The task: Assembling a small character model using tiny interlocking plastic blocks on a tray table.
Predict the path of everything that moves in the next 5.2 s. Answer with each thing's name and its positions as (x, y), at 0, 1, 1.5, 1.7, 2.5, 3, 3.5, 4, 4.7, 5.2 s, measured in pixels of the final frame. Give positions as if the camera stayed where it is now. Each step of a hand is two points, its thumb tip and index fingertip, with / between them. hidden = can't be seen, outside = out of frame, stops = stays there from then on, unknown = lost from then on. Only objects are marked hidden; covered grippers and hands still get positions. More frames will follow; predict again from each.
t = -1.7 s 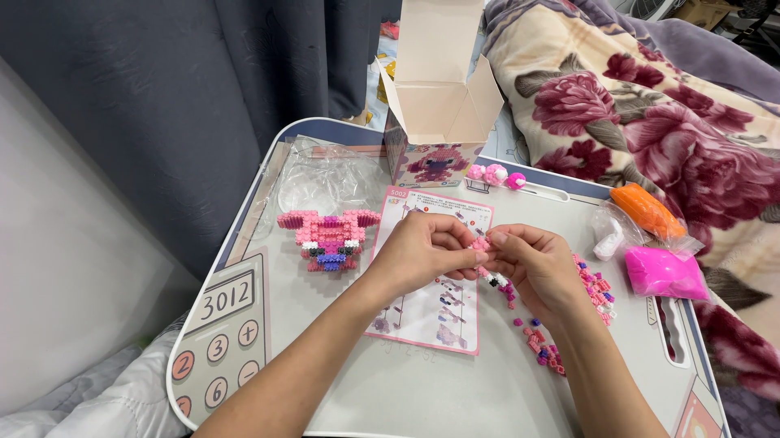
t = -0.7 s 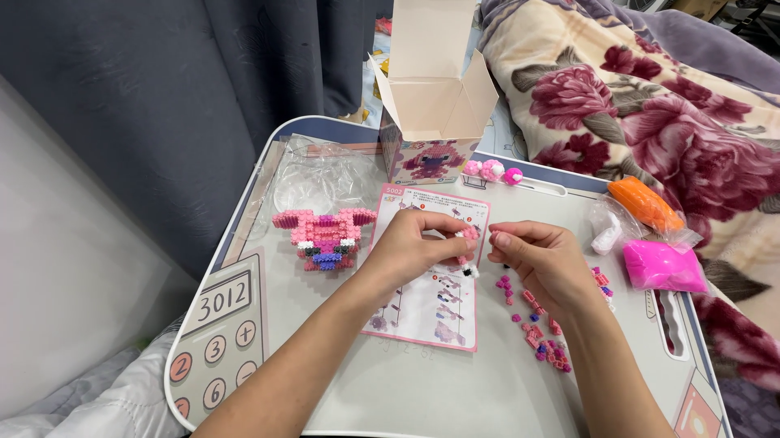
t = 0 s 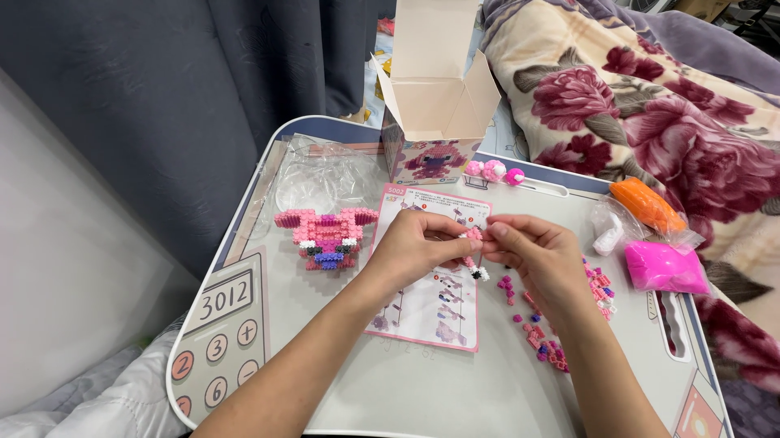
small pink block assembly with black and white tip: (473, 249) (480, 252) (477, 252) (476, 251) (477, 250) (483, 256) (460, 237) (458, 234) (468, 239) (474, 248)
tiny pink block: hidden hidden hidden hidden hidden hidden hidden (528, 295) (514, 230) (485, 236)
left hand: (479, 249)/(478, 241) (484, 257)/(478, 250) (479, 254)/(474, 250) (480, 255)/(473, 251) (481, 252)/(476, 248) (488, 265)/(488, 256) (469, 236)/(462, 226) (468, 231)/(460, 225) (475, 243)/(468, 231) (475, 250)/(471, 228)
right hand: (495, 227)/(488, 221) (494, 232)/(484, 231) (489, 233)/(481, 232) (490, 232)/(481, 231) (488, 235)/(484, 225) (495, 261)/(498, 227) (505, 282)/(503, 280) (529, 299)/(535, 297) (516, 240)/(514, 229) (494, 233)/(483, 231)

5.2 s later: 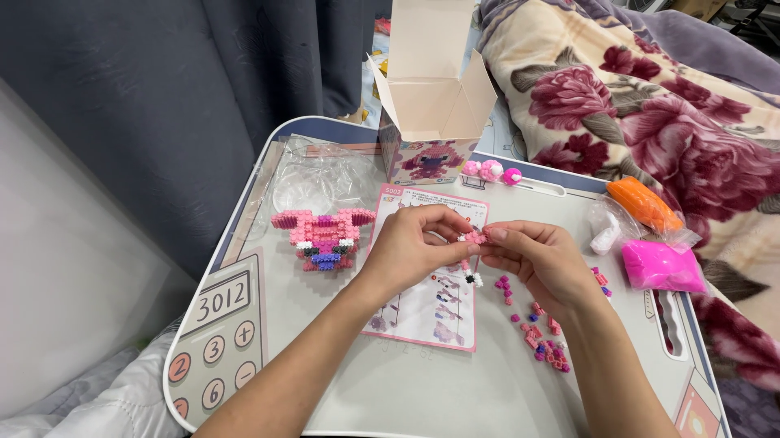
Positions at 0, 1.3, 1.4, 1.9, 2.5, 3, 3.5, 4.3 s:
small pink block assembly with black and white tip: (472, 248) (470, 247) (471, 246) (473, 249) (455, 224) (441, 198) (438, 186) (441, 192)
pink-bordered instruction sheet: (427, 271) (427, 271) (427, 271) (427, 271) (427, 271) (421, 267) (471, 221) (477, 222)
left hand: (472, 251)/(469, 228) (469, 251)/(471, 234) (470, 251)/(472, 235) (475, 255)/(480, 239) (454, 228)/(453, 207) (444, 200)/(437, 181) (441, 191)/(431, 172) (446, 201)/(434, 179)
right hand: (491, 233)/(481, 231) (487, 231)/(482, 225) (483, 235)/(482, 225) (490, 247)/(495, 224) (506, 231)/(504, 230) (457, 270)/(465, 266) (516, 233)/(520, 230) (527, 236)/(534, 227)

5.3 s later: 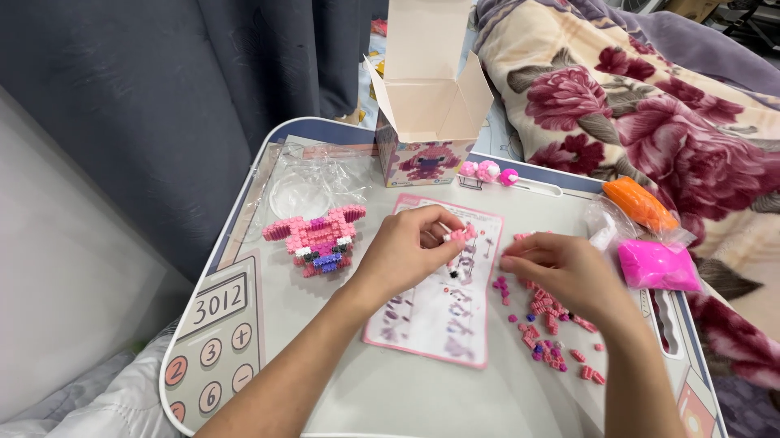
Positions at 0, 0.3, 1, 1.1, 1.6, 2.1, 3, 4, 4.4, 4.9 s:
small pink block assembly with black and white tip: (461, 242) (459, 246) (466, 249) (467, 250) (473, 254) (474, 257) (472, 257) (470, 257) (472, 261) (479, 256)
tiny dark pink block: hidden hidden (511, 232) (501, 234) (493, 237) (485, 240) (484, 240) hidden hidden hidden
left hand: (458, 246)/(458, 229) (460, 247)/(459, 245) (471, 252)/(468, 244) (465, 261)/(470, 238) (470, 265)/(466, 244) (471, 268)/(464, 252) (473, 266)/(466, 248) (469, 264)/(468, 249) (473, 269)/(474, 253) (480, 263)/(485, 248)
right hand: (504, 267)/(507, 258) (506, 303)/(525, 324) (514, 243)/(516, 226) (505, 248)/(507, 228) (503, 236)/(499, 229) (496, 235)/(488, 233) (491, 235)/(487, 236) (489, 235)/(488, 235) (495, 250)/(491, 221) (495, 263)/(507, 242)

